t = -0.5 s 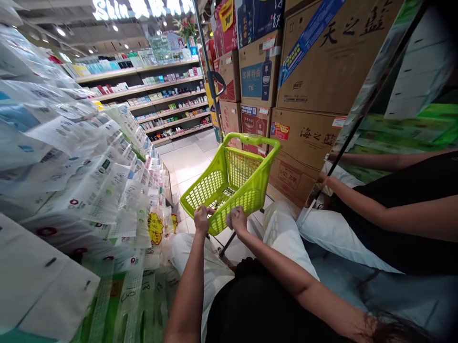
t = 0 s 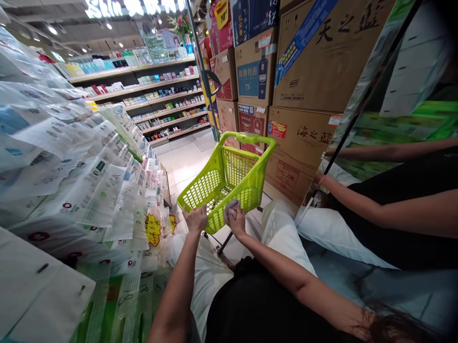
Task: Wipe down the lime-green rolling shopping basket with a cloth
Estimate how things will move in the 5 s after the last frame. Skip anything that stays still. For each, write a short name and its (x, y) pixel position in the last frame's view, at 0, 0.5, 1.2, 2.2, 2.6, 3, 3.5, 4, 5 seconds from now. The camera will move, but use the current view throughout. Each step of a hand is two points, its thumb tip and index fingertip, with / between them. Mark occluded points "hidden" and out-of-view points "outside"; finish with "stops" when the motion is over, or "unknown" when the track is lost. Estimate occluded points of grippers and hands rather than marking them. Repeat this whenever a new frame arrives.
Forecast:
small grey-purple cloth: (231, 210) (232, 215) (233, 210) (235, 216) (236, 212) (239, 213) (240, 210) (244, 196) (240, 193)
left hand: (204, 204)/(209, 216) (207, 208)/(211, 212) (210, 207)/(217, 207) (212, 208)/(218, 211) (213, 208)/(218, 211) (215, 214)/(218, 212) (222, 215)/(221, 213) (225, 214)/(223, 212) (207, 207)/(209, 212)
right hand: (232, 214)/(232, 210) (231, 218)/(231, 212) (233, 214)/(233, 209) (234, 216)/(234, 212) (233, 211)/(232, 207) (237, 212)/(239, 206) (237, 214)/(237, 207) (239, 204)/(242, 195) (239, 201)/(239, 194)

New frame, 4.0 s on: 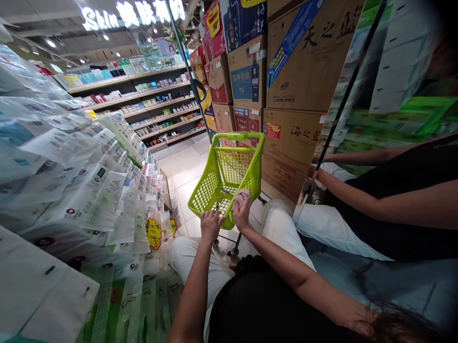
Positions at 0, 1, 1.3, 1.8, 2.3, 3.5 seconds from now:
lime-green rolling shopping basket: (227, 180) (222, 179) (219, 182) (218, 181) (217, 179) (210, 179)
left hand: (223, 215)/(222, 214) (206, 210)/(208, 214) (206, 212)/(207, 217) (206, 211)/(207, 216) (205, 210)/(207, 216) (213, 208)/(212, 215)

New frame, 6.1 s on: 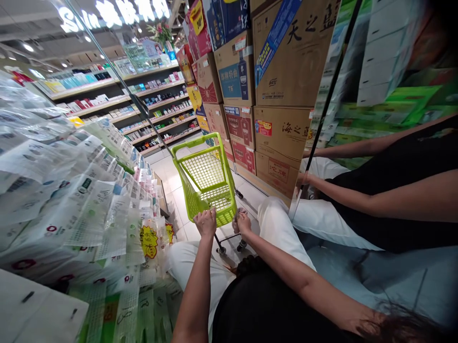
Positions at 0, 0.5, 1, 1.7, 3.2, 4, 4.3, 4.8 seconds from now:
small grey-purple cloth: hidden hidden hidden (236, 204) (242, 193) (244, 191) (241, 195) (244, 195)
left hand: (214, 209)/(213, 216) (217, 209)/(216, 216) (217, 209)/(215, 216) (215, 209)/(214, 215) (217, 210)/(221, 214) (212, 211)/(216, 202) (211, 213)/(211, 200) (213, 214)/(212, 201)

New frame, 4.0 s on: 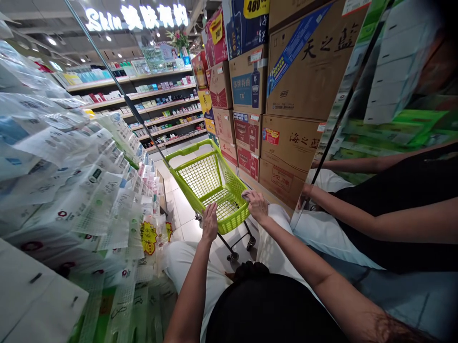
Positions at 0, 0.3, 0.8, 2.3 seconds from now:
small grey-purple cloth: (247, 195) (244, 199) (247, 199) (250, 207)

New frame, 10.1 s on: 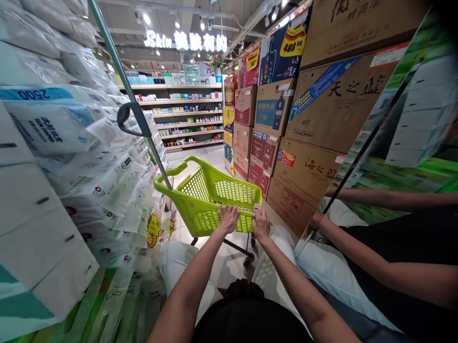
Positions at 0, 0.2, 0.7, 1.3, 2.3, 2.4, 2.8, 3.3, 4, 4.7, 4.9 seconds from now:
small grey-purple cloth: (256, 210) (257, 208) (258, 207) (254, 206) (260, 215) (249, 212) (262, 209) (254, 215) (250, 212) (259, 215) (277, 209)
left hand: (238, 212)/(239, 208) (228, 209)/(229, 206) (217, 206)/(217, 208) (221, 206)/(220, 208) (217, 205)/(213, 207) (219, 206)/(215, 207) (223, 206)/(220, 208) stops
right hand: (257, 219)/(252, 211) (258, 215)/(253, 210) (257, 215)/(252, 210) (255, 215)/(251, 209) (259, 223)/(255, 214) (251, 222)/(247, 213) (262, 219)/(260, 210) (256, 224)/(252, 215) (254, 222)/(252, 212) (260, 222)/(259, 214) (273, 217)/(277, 211)

